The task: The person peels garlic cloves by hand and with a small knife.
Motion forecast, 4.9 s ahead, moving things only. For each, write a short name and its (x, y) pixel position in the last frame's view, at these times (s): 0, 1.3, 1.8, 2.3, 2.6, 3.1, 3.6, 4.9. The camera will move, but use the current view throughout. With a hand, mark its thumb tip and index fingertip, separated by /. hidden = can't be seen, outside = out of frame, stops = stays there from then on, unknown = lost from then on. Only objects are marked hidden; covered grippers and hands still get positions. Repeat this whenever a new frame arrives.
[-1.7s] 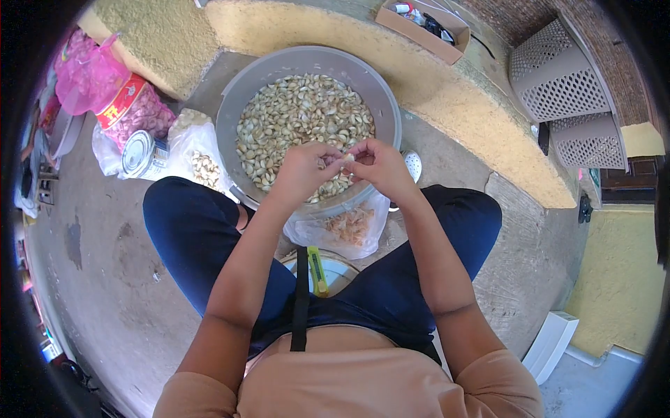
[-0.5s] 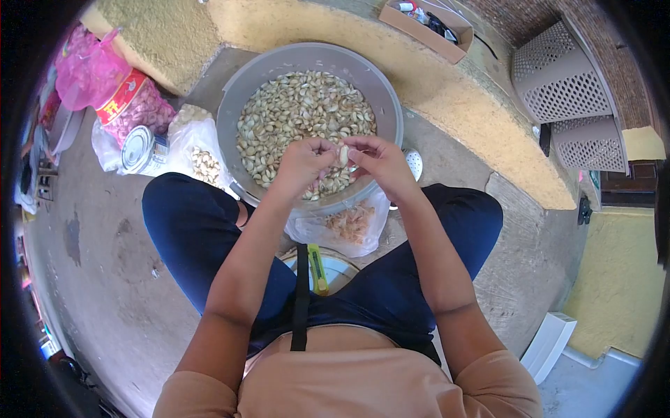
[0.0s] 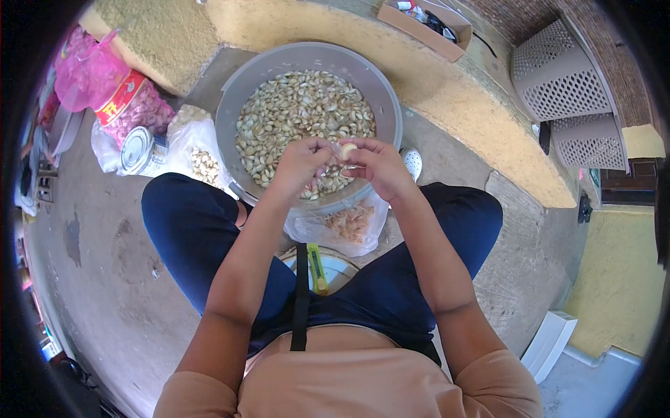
garlic clove: (348, 150) (343, 152) (342, 156) (338, 155) (341, 155) (340, 160) (341, 150) (340, 162)
left hand: (330, 153)/(335, 154) (335, 151)/(333, 153) (334, 159)/(332, 157) (331, 155)/(328, 154) (333, 159)/(332, 151) (333, 161)/(329, 157) (331, 153)/(326, 151) (336, 166)/(331, 159)
right hand: (349, 150)/(342, 144) (343, 159)/(342, 143) (342, 163)/(341, 148) (340, 162)/(338, 150) (343, 160)/(339, 152) (343, 166)/(339, 158) (344, 152)/(338, 145) (344, 169)/(341, 160)

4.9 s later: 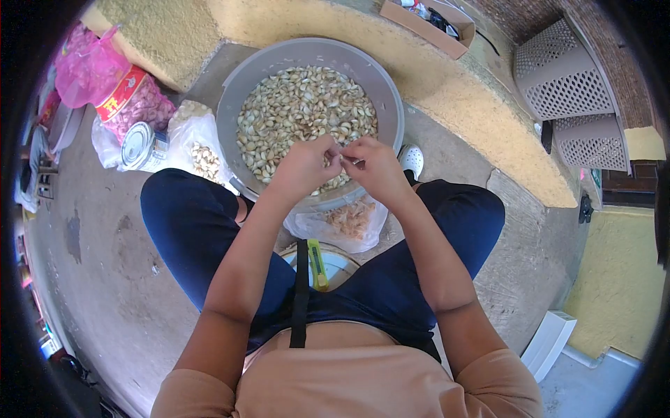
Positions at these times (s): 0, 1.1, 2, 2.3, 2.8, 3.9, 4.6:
garlic clove: (341, 157) (347, 152) (345, 157) (348, 154) (363, 142) (380, 140) hidden
left hand: (337, 161)/(332, 154) (340, 154)/(339, 146) (341, 163)/(337, 161) (340, 158)/(337, 157) (345, 158)/(335, 154) (349, 226)/(351, 220) (354, 225)/(358, 214)
right hand: (346, 164)/(343, 155) (350, 157)/(346, 146) (350, 165)/(346, 153) (353, 158)/(348, 147) (371, 144)/(362, 134) (383, 141)/(380, 135) (308, 161)/(311, 164)

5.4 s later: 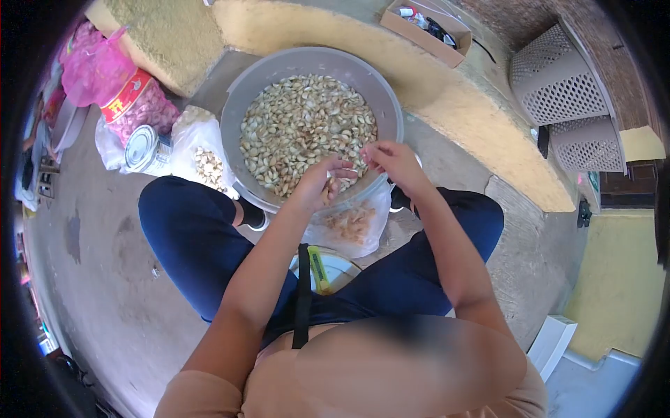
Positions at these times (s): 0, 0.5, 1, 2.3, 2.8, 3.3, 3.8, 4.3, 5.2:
garlic clove: hidden (345, 185) (351, 177) (366, 165) (359, 165) (353, 170) (364, 164) (360, 169) (362, 176)
left hand: (336, 157)/(349, 167) (341, 149)/(369, 169) (347, 151)/(363, 164) (356, 172)/(353, 172) (354, 173)/(350, 170) (342, 164)/(343, 167) (331, 153)/(334, 159) (349, 167)/(345, 163) (357, 176)/(353, 178)
right hand: (365, 156)/(361, 156) (352, 192)/(352, 179) (356, 175)/(356, 166) (373, 159)/(364, 155) (367, 162)/(363, 154) (364, 170)/(356, 163) (371, 166)/(365, 158) (367, 169)/(362, 162) (371, 175)/(363, 167)

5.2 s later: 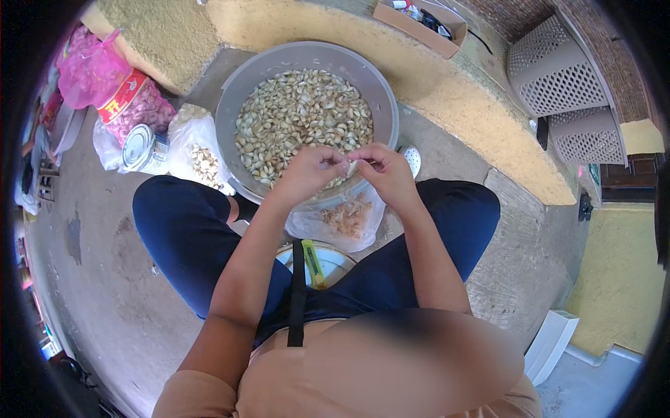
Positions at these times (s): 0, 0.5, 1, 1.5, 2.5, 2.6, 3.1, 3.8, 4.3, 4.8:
garlic clove: (352, 167) (360, 171) (366, 179) (374, 185) (380, 190) (382, 189) (384, 184) (383, 185) (379, 189) (376, 187)
left hand: (346, 167)/(343, 169) (355, 170)/(353, 173) (362, 189)/(358, 185) (369, 191)/(365, 190) (365, 192)/(361, 187) (365, 193)/(360, 188) (369, 203)/(367, 204) (368, 201)/(367, 195) (369, 190)/(369, 182) (369, 188)/(368, 181)
right hand: (360, 165)/(353, 158) (368, 169)/(360, 160) (373, 180)/(369, 172) (379, 183)/(374, 175) (382, 193)/(376, 187) (385, 189)/(378, 186) (388, 187)/(383, 183) (386, 190)/(382, 186) stops

